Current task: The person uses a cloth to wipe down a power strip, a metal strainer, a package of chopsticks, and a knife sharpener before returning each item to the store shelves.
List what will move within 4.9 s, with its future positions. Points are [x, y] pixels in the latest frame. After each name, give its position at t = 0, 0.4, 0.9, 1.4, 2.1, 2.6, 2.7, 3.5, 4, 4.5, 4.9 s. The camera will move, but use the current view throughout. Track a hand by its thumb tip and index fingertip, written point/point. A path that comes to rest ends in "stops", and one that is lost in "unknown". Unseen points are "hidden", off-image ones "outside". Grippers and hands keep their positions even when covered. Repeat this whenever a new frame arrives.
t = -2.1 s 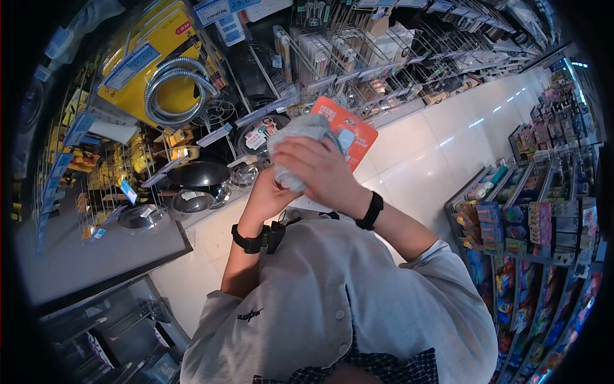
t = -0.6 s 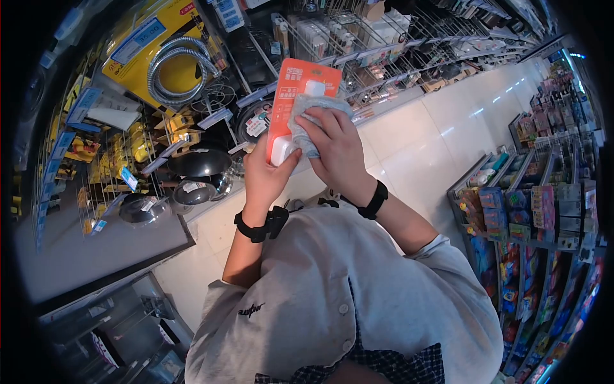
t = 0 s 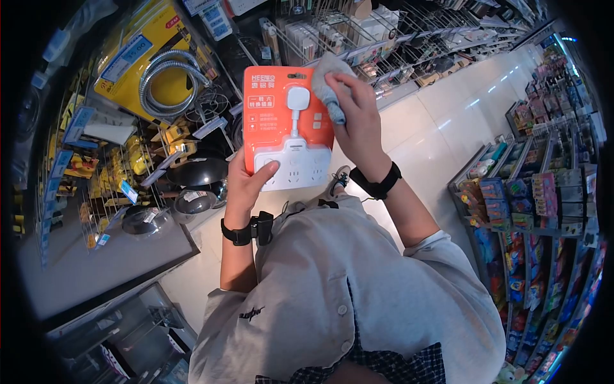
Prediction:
power strip in orange package: [290, 128] [287, 129] [281, 123] [249, 110] [274, 109] [268, 104] [271, 108] [263, 116] [260, 108] [254, 94] [255, 101]
gray cloth: [332, 86] [308, 98] [277, 136] [306, 116] [318, 109] [327, 110] [328, 109] [273, 154] [277, 136] [300, 143] [334, 122]
left hand: [276, 161]/[268, 141] [289, 167]/[280, 146] [272, 161]/[262, 142] [242, 142]/[236, 128] [268, 141]/[258, 126] [257, 129]/[262, 119] [250, 127]/[262, 116] [228, 134]/[257, 119] [229, 130]/[254, 112] [228, 124]/[246, 107] [227, 130]/[244, 114]
right hand: [337, 116]/[328, 80] [310, 129]/[290, 98] [293, 166]/[267, 148] [311, 143]/[300, 111] [322, 131]/[316, 108] [326, 125]/[324, 102] [327, 127]/[325, 103] [290, 191]/[272, 186] [289, 176]/[272, 167] [301, 167]/[287, 157] [336, 113]/[328, 103]

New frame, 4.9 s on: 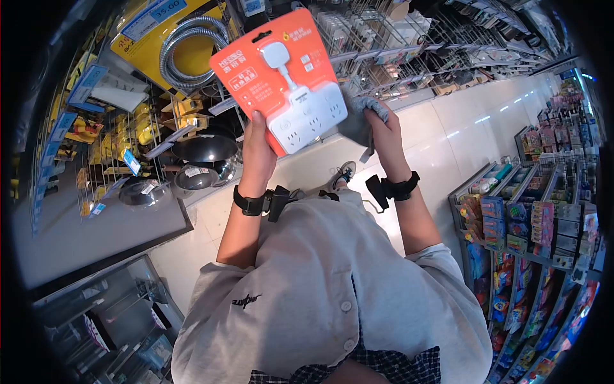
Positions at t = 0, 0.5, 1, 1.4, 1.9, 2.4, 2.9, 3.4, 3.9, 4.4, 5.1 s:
power strip in orange package: [286, 84] [321, 100] [324, 87] [369, 75] [369, 68] [388, 63] [360, 66] [364, 72] [390, 78] [389, 82] [372, 93]
gray cloth: [363, 120] [354, 114] [364, 117] [386, 99] [401, 75] [420, 75] [411, 64] [406, 71] [420, 59] [402, 73] [399, 86]
left hand: [252, 110]/[270, 96] [300, 124]/[305, 127] [302, 106]/[310, 106] [357, 87]/[355, 93] [359, 73]/[357, 81] [365, 70]/[346, 64] [357, 68]/[353, 62] [371, 79]/[372, 70] [374, 89]/[368, 87] [385, 84]/[362, 78] [336, 80]/[344, 72]
right hand: [366, 111]/[359, 100] [355, 109]/[349, 93] [363, 106]/[360, 99] [385, 97]/[382, 86] [407, 75]/[396, 70] [410, 64]/[395, 66] [422, 106]/[415, 76] [417, 100]/[410, 83] [417, 57]/[413, 39] [401, 76]/[397, 56] [405, 107]/[394, 90]

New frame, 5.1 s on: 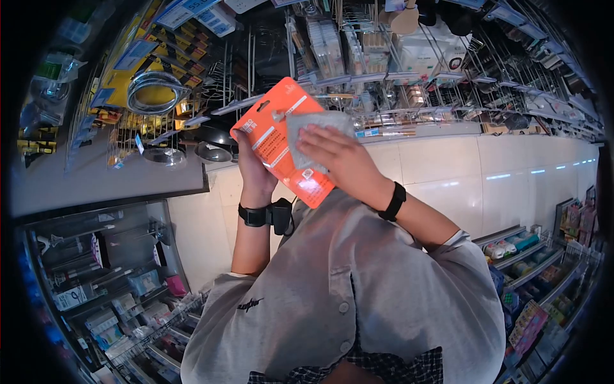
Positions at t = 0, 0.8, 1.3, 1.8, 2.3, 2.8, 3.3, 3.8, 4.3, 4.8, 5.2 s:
power strip in orange package: [291, 139] [261, 130] [254, 124] [254, 106] [254, 120] [244, 121] [273, 92] [227, 62] [226, 53] [250, 30] [252, 33]
gray cloth: [319, 136] [281, 147] [303, 106] [263, 155] [300, 121] [272, 131] [327, 106] [291, 54] [226, 72] [224, 70] [300, 74]
left hand: [236, 130]/[265, 113] [200, 138]/[226, 114] [223, 137]/[246, 117] [230, 130]/[254, 110] [228, 140]/[246, 116] [232, 142]/[250, 116] [247, 121]/[220, 100] [218, 86]/[210, 72] [214, 86]/[207, 61] [228, 75]/[221, 49] [236, 70]/[225, 51]
right hand: [324, 162]/[303, 142] [293, 181]/[262, 163] [308, 128]/[297, 96] [281, 165]/[254, 151] [318, 131]/[292, 120] [276, 166]/[270, 119] [303, 118]/[298, 99] [290, 48]/[290, 38] [223, 64]/[232, 66] [219, 66]/[233, 64] [305, 65]/[310, 61]

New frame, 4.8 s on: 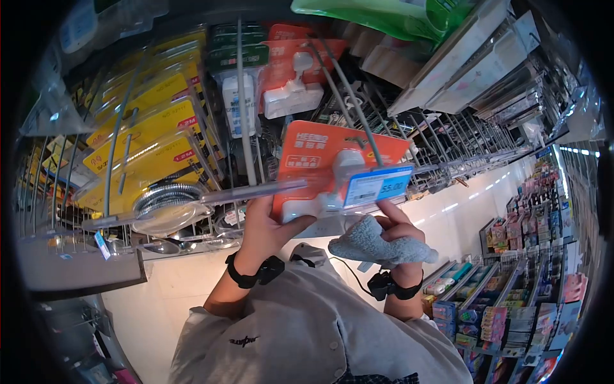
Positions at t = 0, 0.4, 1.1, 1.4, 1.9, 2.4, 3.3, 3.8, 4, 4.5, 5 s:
power strip in orange package: [336, 175] [317, 168] [326, 164] stops
gray cloth: [379, 246] [378, 228] [390, 236] [417, 232] [435, 228] [435, 223] [438, 242] [434, 240] [434, 229] [429, 244] [443, 233]
left hand: [308, 220]/[295, 185] [297, 206]/[279, 177] [369, 225]/[367, 217] [409, 225]/[407, 219] [435, 221]/[435, 218] [428, 212]/[424, 207] [433, 240]/[434, 224] [436, 226]/[435, 217] [436, 231]/[432, 215] [431, 240]/[425, 230] [344, 299]/[338, 294]
right hand: [386, 247]/[375, 237] [391, 226]/[378, 213] [401, 228]/[385, 221] [424, 223]/[421, 219] [437, 227]/[435, 221] [444, 221]/[447, 211] [439, 238]/[434, 229] [437, 233]/[428, 232] [435, 229]/[428, 225] [439, 247]/[425, 228] [446, 234]/[443, 229]

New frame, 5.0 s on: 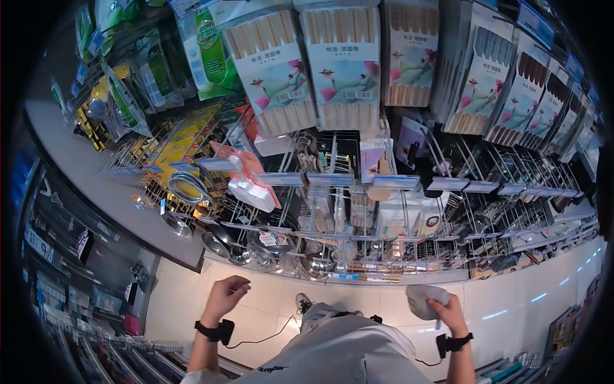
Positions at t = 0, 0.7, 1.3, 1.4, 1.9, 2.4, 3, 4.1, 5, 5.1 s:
gray cloth: [425, 300] [322, 148] [311, 153] [308, 155] [423, 169] hidden hidden [413, 383] [325, 297] [336, 283]
metal strainer in plastic wrap with blue card: hidden hidden hidden hidden hidden hidden hidden [445, 258] [303, 286] [306, 286]
pack of light wooden chopsticks: [272, 75] [275, 69] [269, 79] [269, 72] [257, 66] [257, 66] [257, 66] [257, 66] hidden hidden
left hand: [247, 288]/[247, 283] [260, 97]/[250, 86] [254, 96]/[258, 88] [256, 97]/[259, 91] [160, 116]/[174, 106] unknown
right hand: [430, 302]/[428, 295] [321, 137]/[312, 114] [313, 143]/[309, 114] [313, 147]/[313, 111] [440, 164]/[428, 132] unknown

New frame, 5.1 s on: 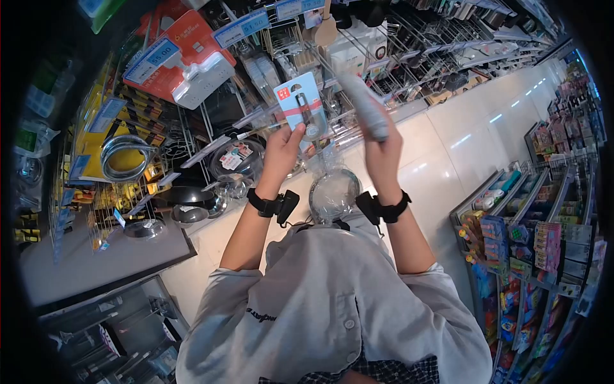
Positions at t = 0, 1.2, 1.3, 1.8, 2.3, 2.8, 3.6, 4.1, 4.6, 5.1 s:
gray cloth: [365, 108] [334, 152] [333, 151] [323, 144] [317, 140] [403, 127] [409, 160] [418, 158] [433, 160] [438, 158]
metal strainer in plastic wrap with blue card: [319, 152] [311, 162] [314, 163] [312, 150] [310, 146] [306, 153] [319, 164] [327, 152] [333, 149] [335, 183]
left hand: [302, 127]/[305, 131] [291, 137]/[300, 126] [300, 140]/[305, 127] [285, 143]/[298, 130] [275, 152]/[284, 138] [255, 151]/[269, 136] [294, 154]/[295, 138] [260, 150]/[274, 139] [207, 155]/[213, 145] [267, 162]/[266, 153]
right hand: [363, 126]/[365, 99] [320, 167]/[318, 152] [319, 165]/[322, 155] [331, 171]/[318, 143] [330, 172]/[312, 140] [402, 148]/[402, 125] [403, 157]/[397, 149] [413, 154]/[407, 147] [427, 158]/[421, 150] [434, 161]/[428, 151]

